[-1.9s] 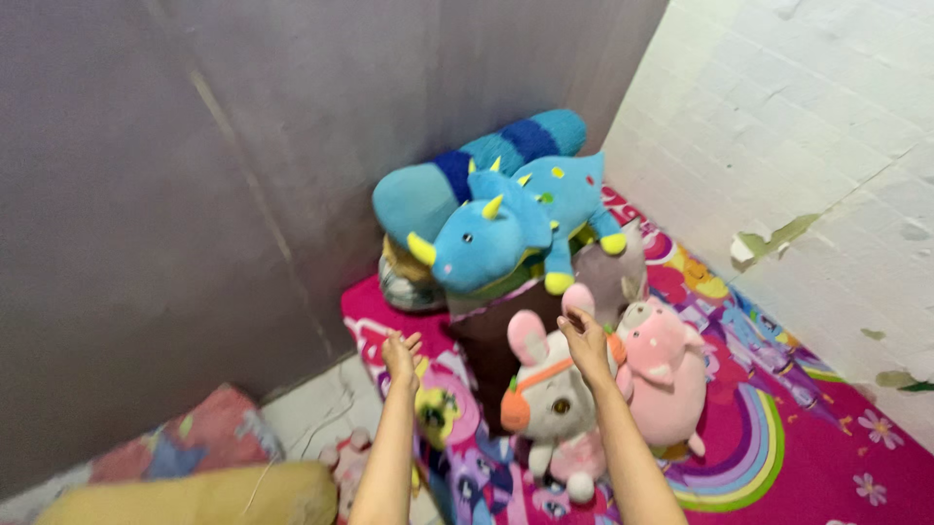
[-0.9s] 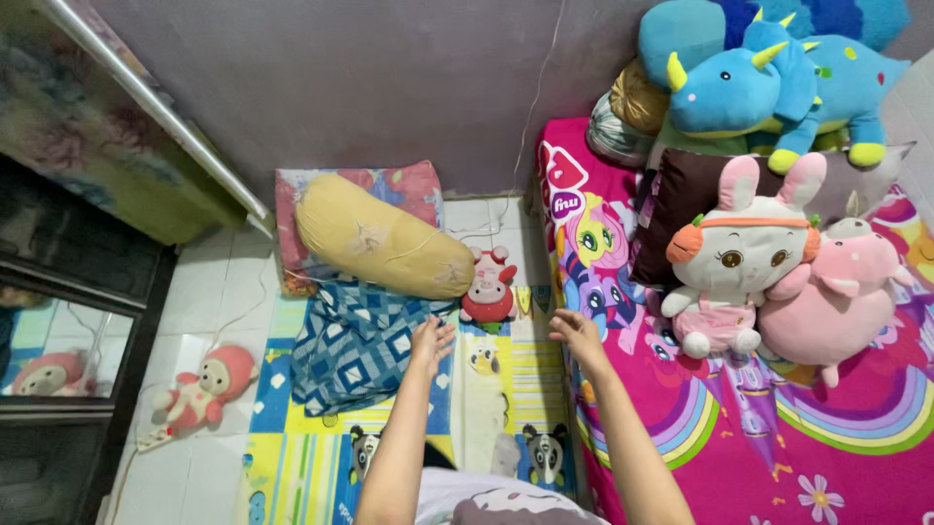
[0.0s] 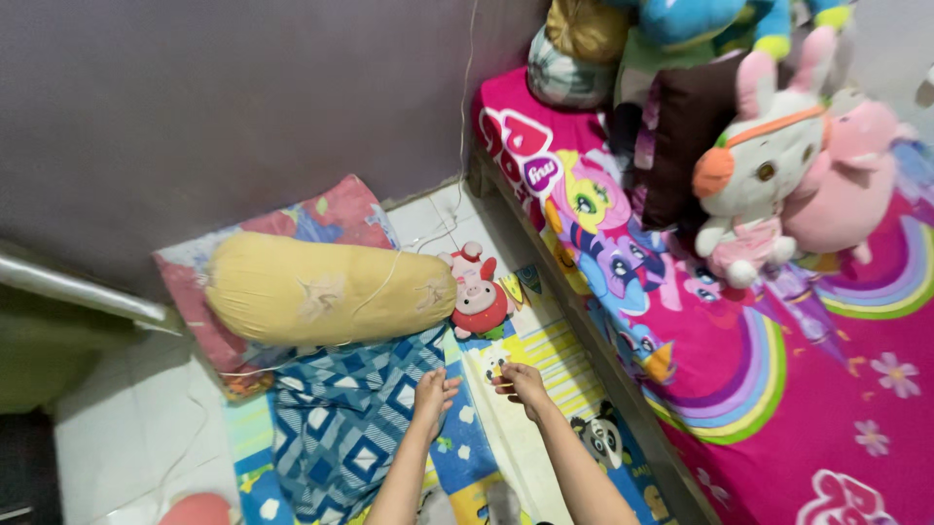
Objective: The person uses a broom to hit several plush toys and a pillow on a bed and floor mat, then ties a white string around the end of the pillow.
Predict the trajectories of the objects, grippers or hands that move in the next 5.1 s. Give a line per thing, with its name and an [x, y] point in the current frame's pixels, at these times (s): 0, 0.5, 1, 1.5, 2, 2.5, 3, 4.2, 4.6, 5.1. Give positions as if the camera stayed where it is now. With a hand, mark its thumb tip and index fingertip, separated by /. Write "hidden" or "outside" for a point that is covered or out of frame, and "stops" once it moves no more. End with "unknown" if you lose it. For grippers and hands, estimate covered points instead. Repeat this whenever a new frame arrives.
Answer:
red strawberry pig plush: [476, 295] [476, 295] [482, 301] [556, 422] [731, 517] [811, 453] [895, 443] [784, 410] [759, 414] [658, 496]
brown stick broom: hidden hidden hidden outside outside outside outside [847, 400] outside [790, 407]
left hand: [443, 366]/[450, 370] [457, 337]/[461, 337] [460, 351]/[462, 349] [526, 374]/[496, 325] [679, 457]/[679, 385] [780, 418]/[770, 379] [857, 414]/[820, 379] [764, 406]/[719, 382] [741, 412]/[701, 402] [627, 511]/[590, 496]
right hand: [503, 366]/[498, 367] [499, 327]/[500, 329] [490, 317]/[488, 321] [569, 366]/[569, 369] [861, 357]/[842, 369] outside outside [924, 482]/[915, 464] outside [789, 507]/[801, 459]

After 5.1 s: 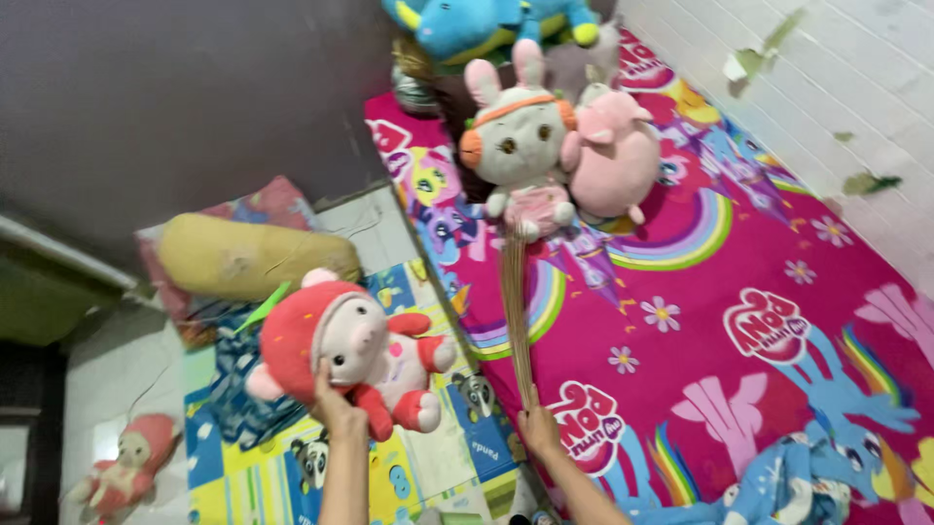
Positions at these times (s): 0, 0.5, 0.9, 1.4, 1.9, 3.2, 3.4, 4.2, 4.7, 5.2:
red strawberry pig plush: [358, 357] [364, 360] [367, 371] [334, 398] [355, 395] [293, 350] [302, 368] [378, 450] [395, 452] [390, 461]
brown stick broom: [518, 328] [365, 341] [485, 284] [458, 311] [421, 293] [319, 401] [399, 361] [409, 281] [448, 272] [319, 287]
left hand: [323, 358]/[320, 359] [335, 363]/[324, 347] [321, 375]/[327, 361] [306, 386]/[295, 373] [327, 380]/[317, 381] [274, 386]/[295, 363] [284, 402]/[291, 386] [330, 393]/[343, 390] [364, 410]/[369, 396] [370, 433]/[367, 398]
right hand: [522, 406]/[540, 374] [482, 456]/[487, 411] [510, 438]/[531, 399] [501, 450]/[517, 408] [485, 447]/[497, 404] [417, 511]/[415, 471] [441, 490]/[461, 446] [410, 439]/[418, 420] [419, 434]/[433, 406] [377, 459]/[386, 431]

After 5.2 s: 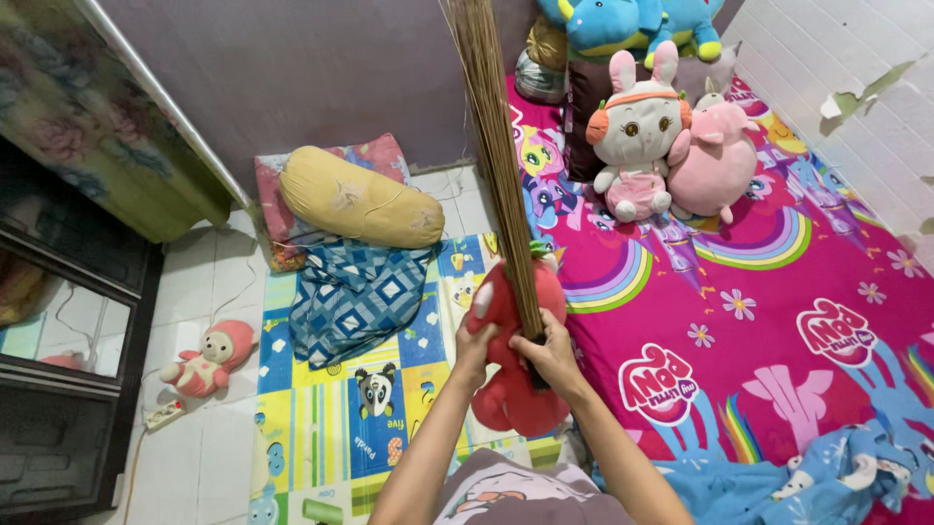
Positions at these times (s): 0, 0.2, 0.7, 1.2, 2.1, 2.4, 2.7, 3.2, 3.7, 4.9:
red strawberry pig plush: [514, 350] [496, 334] [472, 347] [449, 320] [435, 296] [432, 295] [425, 294] [453, 282] [540, 272] [641, 215]
brown stick broom: [504, 182] [511, 163] [584, 238] [575, 311] [525, 303] [590, 329] [520, 290] [602, 326] [686, 307] [753, 236]
left hand: [497, 326]/[490, 302] [466, 324]/[462, 308] [435, 324]/[439, 317] [401, 315]/[414, 303] [388, 301]/[404, 278] [391, 302]/[404, 285] [406, 302]/[412, 291] [442, 294]/[447, 291] [534, 283]/[527, 282] [657, 219]/[641, 227]
right hand: [513, 340]/[521, 320] [540, 337]/[549, 306] [602, 363]/[620, 337] [580, 408]/[595, 389] [590, 446]/[605, 415] [598, 438]/[615, 415] [565, 438]/[586, 408] [597, 440]/[620, 424] [650, 392]/[673, 385] [707, 314]/[719, 316]

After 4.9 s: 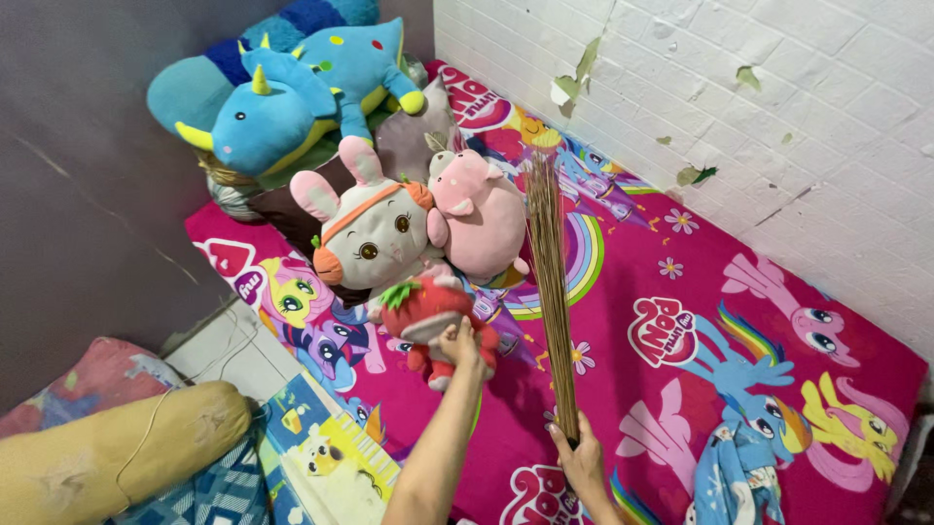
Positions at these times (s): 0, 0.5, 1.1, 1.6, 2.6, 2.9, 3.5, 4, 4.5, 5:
red strawberry pig plush: [438, 324] [458, 309] [476, 312] [458, 297] [433, 307] stops
brown stick broom: [553, 299] [539, 300] [500, 288] [583, 231] [549, 358] [509, 419] [362, 504] outside outside outside
left hand: [457, 314]/[448, 325] [435, 298]/[392, 289] [455, 301]/[448, 290] [421, 281]/[416, 273] [405, 338]/[407, 335] [340, 464]/[348, 453] outside outside outside outside
right hand: [552, 426]/[566, 408] [540, 416]/[560, 398] [522, 408]/[541, 375] [570, 357]/[598, 335] [553, 471]/[582, 437] outside/[557, 487] outside outside outside outside

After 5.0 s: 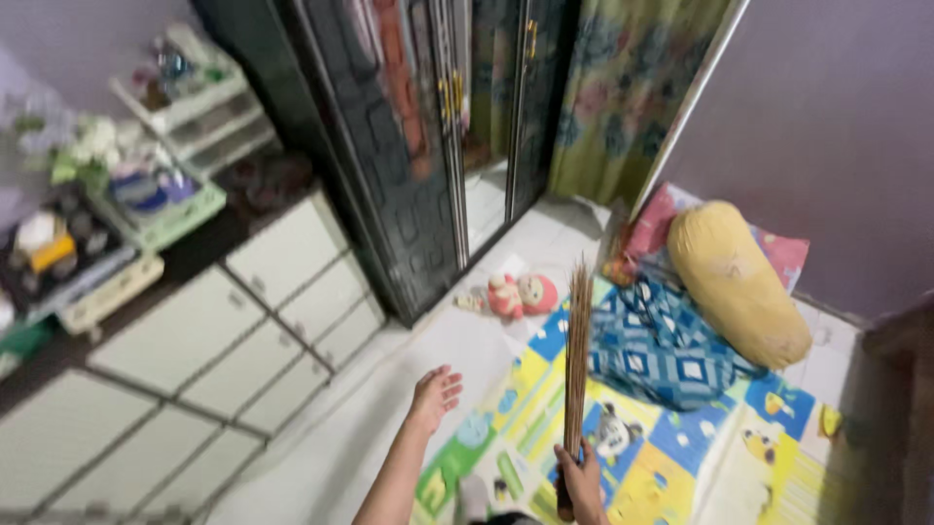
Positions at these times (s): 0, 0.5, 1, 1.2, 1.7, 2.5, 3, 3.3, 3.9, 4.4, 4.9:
pink hooded bear plush: [521, 296] [521, 296] [521, 296] [521, 296] [520, 289] [525, 275] [545, 273] [572, 270] [622, 301] [662, 468] [672, 501]
brown stick broom: [576, 386] [546, 282] [534, 320] [528, 311] [556, 336] [555, 315] [606, 314] [565, 338] [585, 447] outside outside
left hand: [448, 366]/[450, 364] [452, 267]/[456, 271] [483, 271]/[485, 278] [496, 280]/[496, 285] [508, 309]/[507, 293] [529, 275]/[531, 263] [538, 227]/[538, 232] [552, 236]/[563, 244] [611, 270]/[628, 296] [631, 411]/[644, 446] [700, 453]/[707, 485]
right hand: [555, 436]/[570, 423] [512, 338]/[531, 333] [481, 354]/[502, 364] [475, 336]/[500, 344] [503, 361]/[521, 368] [515, 369]/[540, 383] [491, 361]/[522, 372] [482, 371]/[508, 386] [520, 450]/[537, 466] outside outside

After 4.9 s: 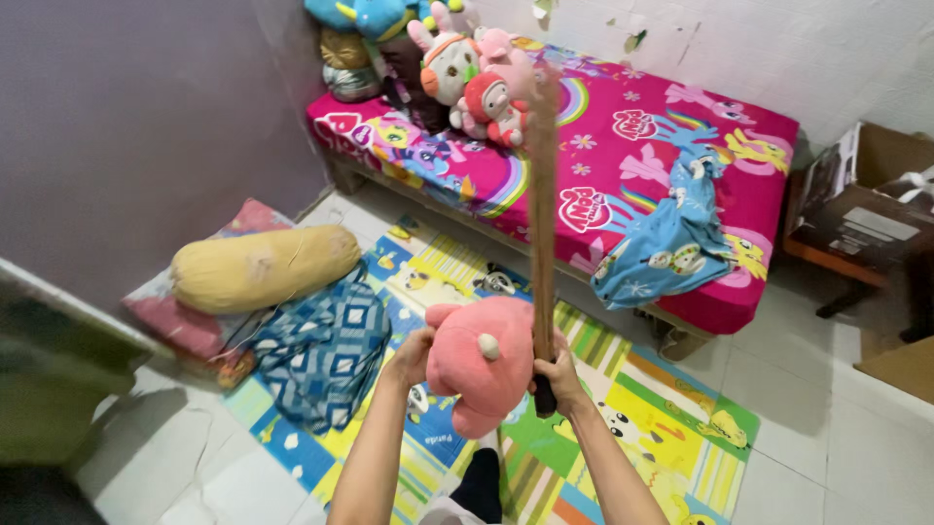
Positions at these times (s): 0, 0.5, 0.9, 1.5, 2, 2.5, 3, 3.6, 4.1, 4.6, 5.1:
pink hooded bear plush: [482, 362] [481, 290] [498, 258] [488, 217] [514, 210] [527, 219] [513, 214] [503, 184] [517, 187] [571, 193] [600, 190]
brown stick broom: [543, 248] [505, 160] [463, 199] [505, 160] [570, 150] [560, 158] [568, 126] [576, 138] [605, 186] [607, 94] [631, 99]
left hand: [442, 333]/[464, 331] [469, 295]/[484, 294] [490, 263]/[499, 260] [477, 223]/[472, 221] [490, 219]/[491, 219] [503, 222]/[502, 221] [491, 227]/[489, 231] [483, 211]/[489, 208] [493, 213]/[494, 210] [529, 223]/[532, 219] [558, 195]/[531, 209]
right hand: [529, 357]/[530, 345] [518, 275]/[515, 269] [527, 287]/[520, 276] [580, 261]/[591, 228] [632, 241]/[638, 216] [645, 230]/[648, 201] [624, 226]/[630, 200] [629, 231]/[633, 207] [617, 252]/[623, 257] [603, 184]/[607, 180] [599, 197]/[607, 186]

